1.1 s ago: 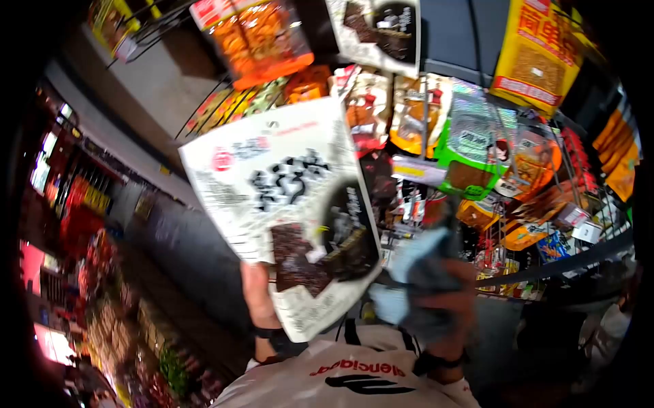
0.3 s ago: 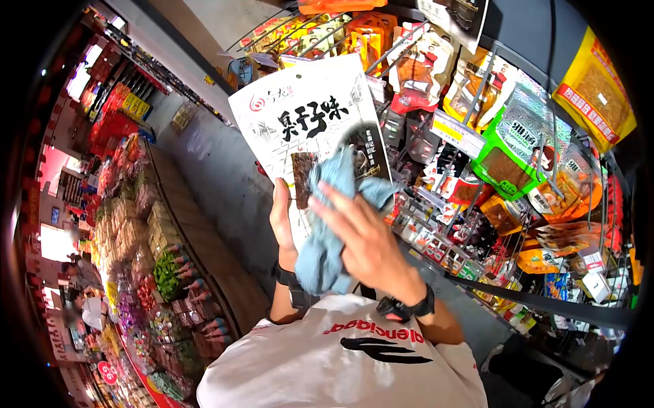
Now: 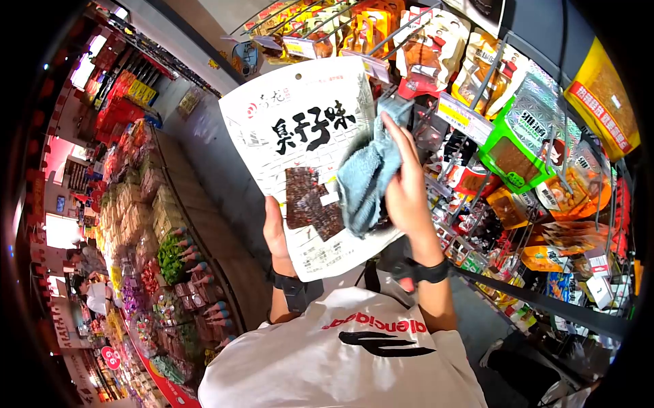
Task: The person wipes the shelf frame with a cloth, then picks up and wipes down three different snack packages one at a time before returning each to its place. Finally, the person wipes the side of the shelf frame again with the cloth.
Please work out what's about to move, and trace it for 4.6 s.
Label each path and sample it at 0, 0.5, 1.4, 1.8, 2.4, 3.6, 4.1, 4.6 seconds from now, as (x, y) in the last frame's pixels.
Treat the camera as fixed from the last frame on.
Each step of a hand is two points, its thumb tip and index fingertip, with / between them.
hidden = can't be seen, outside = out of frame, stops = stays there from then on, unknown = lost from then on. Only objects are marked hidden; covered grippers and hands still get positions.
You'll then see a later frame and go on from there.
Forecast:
white snack package with black calligraphy: (312, 165) (276, 150) (338, 154) (398, 11) outside outside outside outside
light blue cloth: (370, 171) (270, 213) (348, 206) (489, 147) outside (534, 34) (492, 272) (505, 241)
left hand: (258, 192)/(293, 161) (314, 176)/(321, 163) (314, 160)/(313, 135) outside outside outside outside (439, 193)/(447, 179)
right hand: (387, 164)/(381, 118) (298, 206)/(258, 158) (357, 196)/(331, 162) (489, 75)/(487, 36) unknown

